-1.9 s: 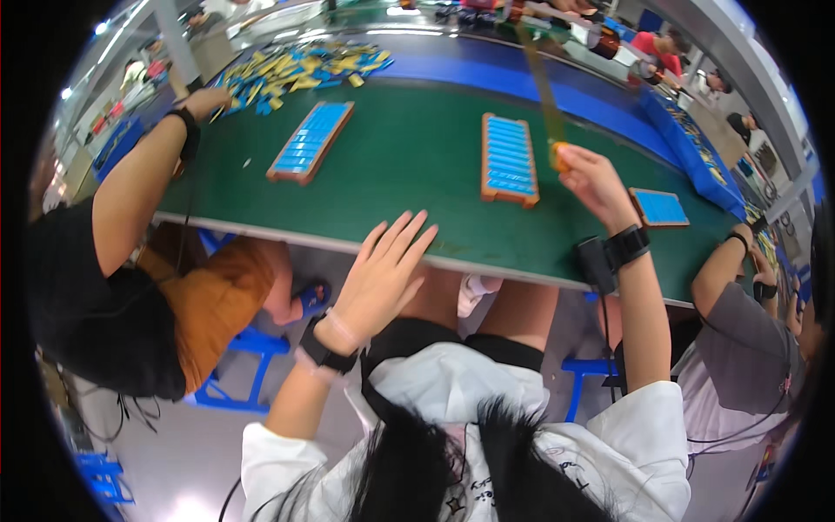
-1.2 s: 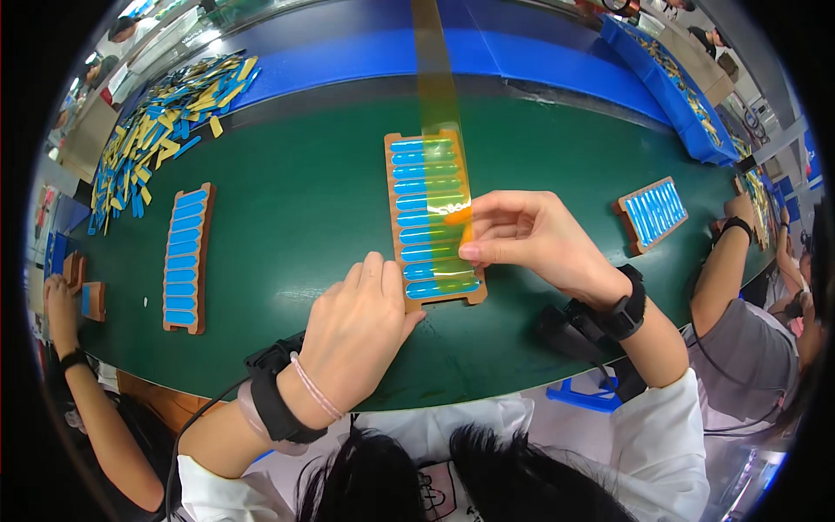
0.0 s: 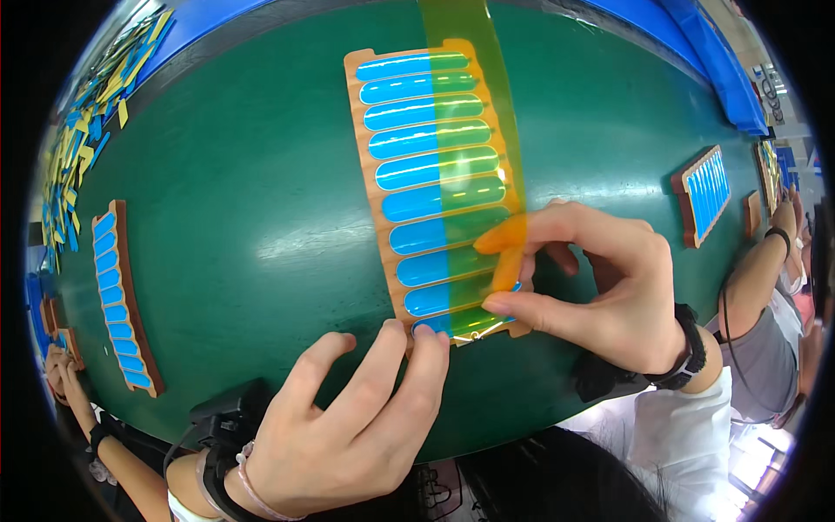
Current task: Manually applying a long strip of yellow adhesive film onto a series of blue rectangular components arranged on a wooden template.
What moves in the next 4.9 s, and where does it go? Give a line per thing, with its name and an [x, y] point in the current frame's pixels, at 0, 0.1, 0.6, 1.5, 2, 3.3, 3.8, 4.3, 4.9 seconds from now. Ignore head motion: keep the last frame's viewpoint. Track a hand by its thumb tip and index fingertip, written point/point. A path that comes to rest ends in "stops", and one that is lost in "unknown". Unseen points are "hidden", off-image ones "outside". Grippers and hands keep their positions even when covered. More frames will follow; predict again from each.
yellow adhesive film strip: [472, 163] [473, 166] [472, 171] [459, 176] [473, 180] [445, 82] [456, 61] [457, 75] [455, 81]
left hand: [411, 391]/[431, 348] [413, 390]/[432, 342] [421, 400]/[430, 343] [412, 411]/[456, 338] [402, 411]/[457, 336] outside unknown
right hand: [501, 312]/[503, 245] [497, 309]/[502, 241] [499, 308]/[500, 239] [492, 324]/[487, 241] [497, 326]/[497, 232] [499, 310]/[490, 229] [497, 318]/[501, 207] [502, 316]/[502, 266] [505, 315]/[513, 208]

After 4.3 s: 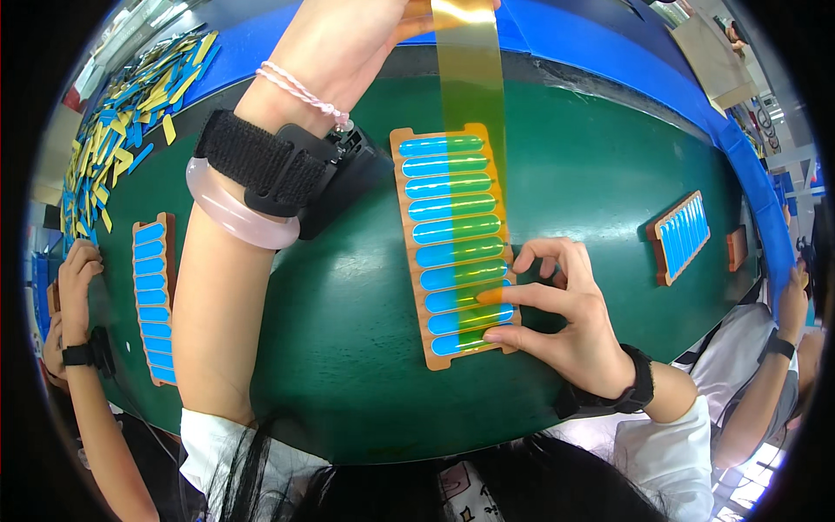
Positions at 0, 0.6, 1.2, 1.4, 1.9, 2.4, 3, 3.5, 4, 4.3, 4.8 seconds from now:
yellow adhesive film strip: [476, 170] [475, 173] [475, 154] [471, 149] [475, 149] [479, 150] [481, 149] [469, 153] [460, 140] stops
right hand: [499, 339]/[500, 300] [500, 338]/[509, 257] [549, 280]/[535, 258] [557, 305]/[522, 276] [571, 315]/[535, 285] [557, 328]/[521, 291] [539, 329]/[531, 255] [512, 364]/[519, 335] [517, 337]/[538, 332] [527, 343]/[533, 321] [517, 314]/[523, 284]

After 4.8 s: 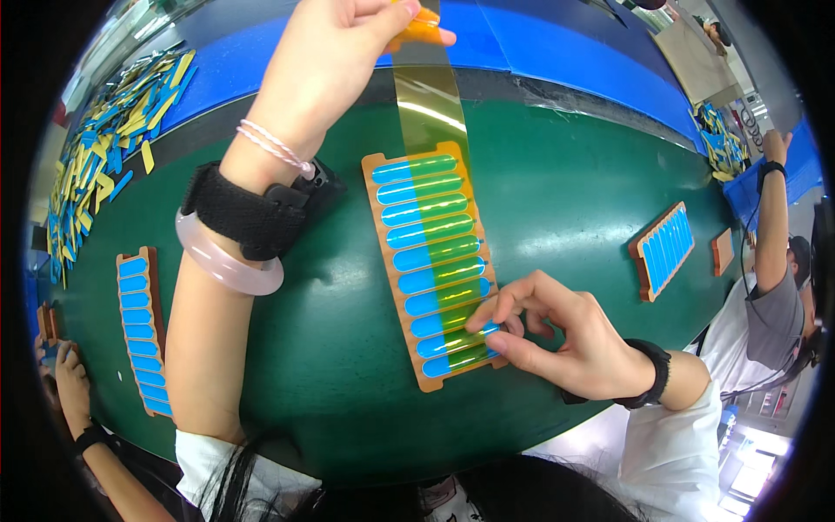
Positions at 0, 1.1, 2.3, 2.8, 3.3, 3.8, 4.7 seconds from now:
yellow adhesive film strip: [437, 180] [427, 156] [432, 131] [444, 132] [444, 123] [394, 86] [238, 71]
wooden slotted template: [436, 264] [436, 264] [436, 264] [436, 264] [436, 264] [436, 264] [703, 293]
row of blue components: [436, 264] [436, 264] [439, 263] [444, 258] [442, 233] [402, 221] [230, 269]
left hand: outside/[442, 22] [411, 37]/[420, 53] [436, 143]/[423, 143] [445, 136]/[439, 121] [448, 156]/[447, 142] [395, 113]/[418, 106] [189, 94]/[262, 31]
right hand: [496, 348]/[502, 318] [465, 191]/[468, 193] [489, 193]/[493, 162] [467, 238]/[455, 228] [469, 268]/[445, 221] [475, 294]/[473, 217] [682, 307]/[736, 288]

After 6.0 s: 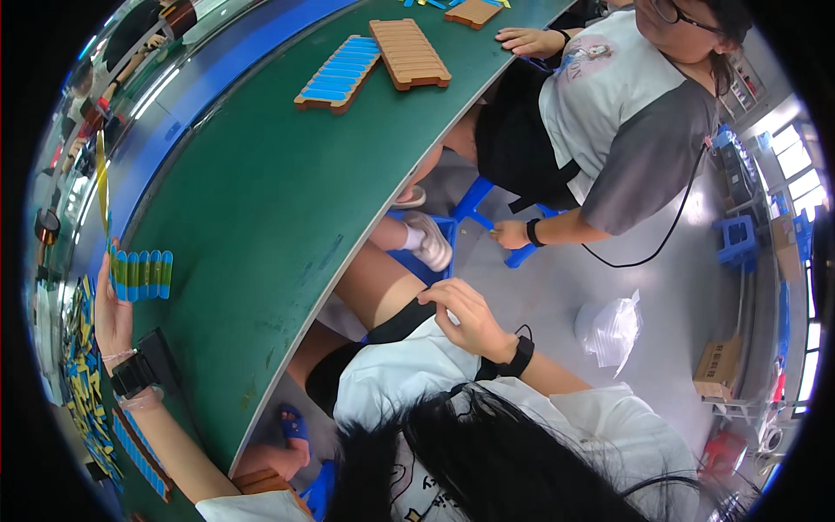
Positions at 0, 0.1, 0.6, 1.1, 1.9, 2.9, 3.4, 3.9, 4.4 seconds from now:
yellow adhesive film strip: [107, 222] [109, 231] [113, 240] [114, 258] [123, 263] [107, 222] [116, 194] [109, 180] [95, 188]
row of blue components: [138, 274] [144, 279] [147, 283] [143, 281] [146, 279] [141, 271] [154, 241] [151, 225] [145, 232]
left hand: [101, 261]/[111, 242] [106, 265]/[117, 247] [109, 270]/[119, 252] [104, 275]/[115, 258] [111, 277]/[124, 256] [114, 268]/[124, 239] [130, 243]/[142, 225] [114, 191]/[125, 194] [108, 201]/[117, 203]
right hand: [441, 304]/[427, 292] [435, 303]/[420, 291] [408, 307]/[384, 295] [402, 304]/[379, 293] [588, 343]/[581, 389] outside [130, 203]/[144, 214] [123, 180]/[131, 192] [114, 182]/[119, 198]

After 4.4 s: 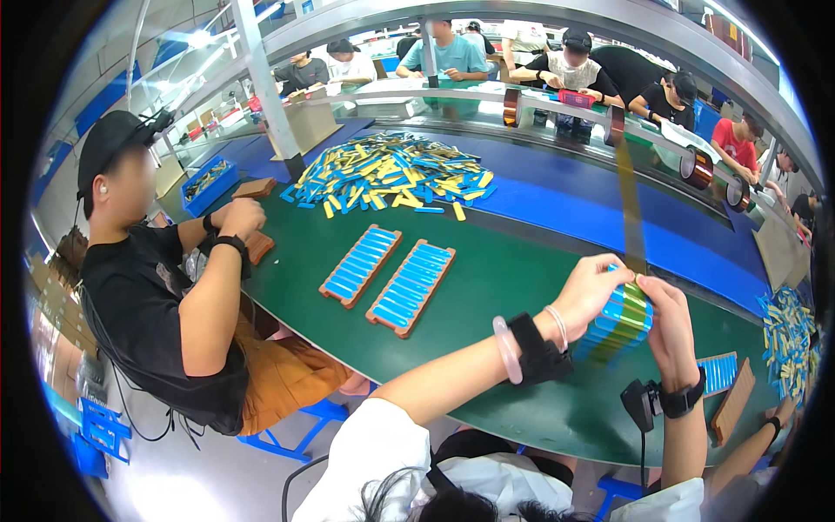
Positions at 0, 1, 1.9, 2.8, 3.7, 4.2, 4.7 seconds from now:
yellow adhesive film strip: [634, 248] [601, 294] [613, 335] [617, 338] [615, 335] [610, 335] [588, 345]
wooden slotted template: [412, 287] [417, 282] [530, 360] [577, 363] [577, 363] [577, 363] [571, 370]
row of blue components: [618, 321] [530, 457] [563, 456] [584, 465] [585, 465] [577, 460] [556, 452]
row of blue components: [411, 286] [417, 280] [530, 360] [577, 363] [577, 363] [577, 363] [571, 370]
left hand: [631, 271]/[630, 282] [410, 345]/[366, 293] [496, 416]/[490, 355] [546, 454]/[565, 410] [567, 389]/[591, 336] [568, 358]/[589, 306] [536, 428]/[544, 367]
right hand: [646, 276]/[633, 281] [555, 464]/[543, 454] [586, 451]/[584, 448] [595, 467]/[598, 462] [594, 469]/[599, 466] [586, 464]/[586, 461] [567, 451]/[580, 446]

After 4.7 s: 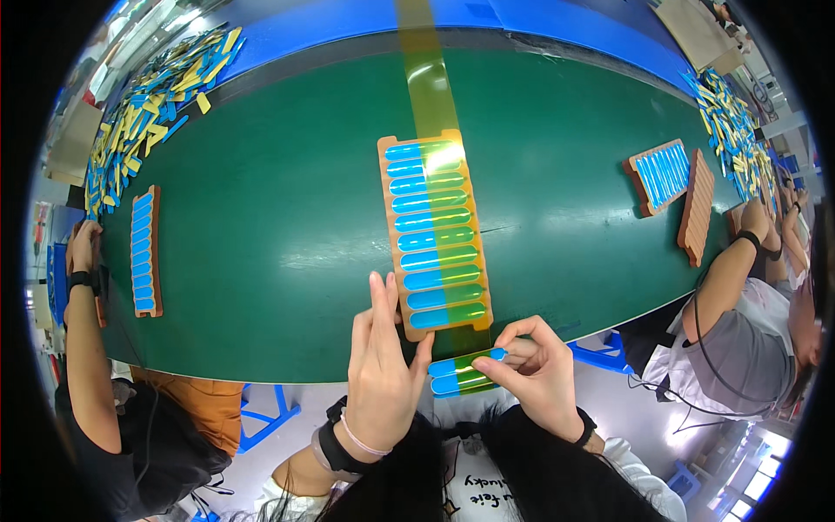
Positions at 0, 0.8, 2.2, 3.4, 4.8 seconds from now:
yellow adhesive film strip: [446, 183] [466, 187] [466, 187] [463, 148] [604, 64]
wooden slotted template: [434, 232] [473, 240] [471, 233] stops
row of blue components: [465, 375] [491, 364] [498, 348] [492, 345] [522, 367]
row of blue components: [434, 232] [472, 241] [470, 236] [470, 236] [575, 188]
left hand: [425, 339]/[374, 271] [450, 357]/[418, 286] [451, 376]/[454, 370] outside/[466, 4] [371, 40]/outside
right hand: [482, 362]/[500, 344] [516, 339]/[534, 329] [506, 325]/[528, 308] [469, 289]/[513, 251] [624, 60]/[572, 67]

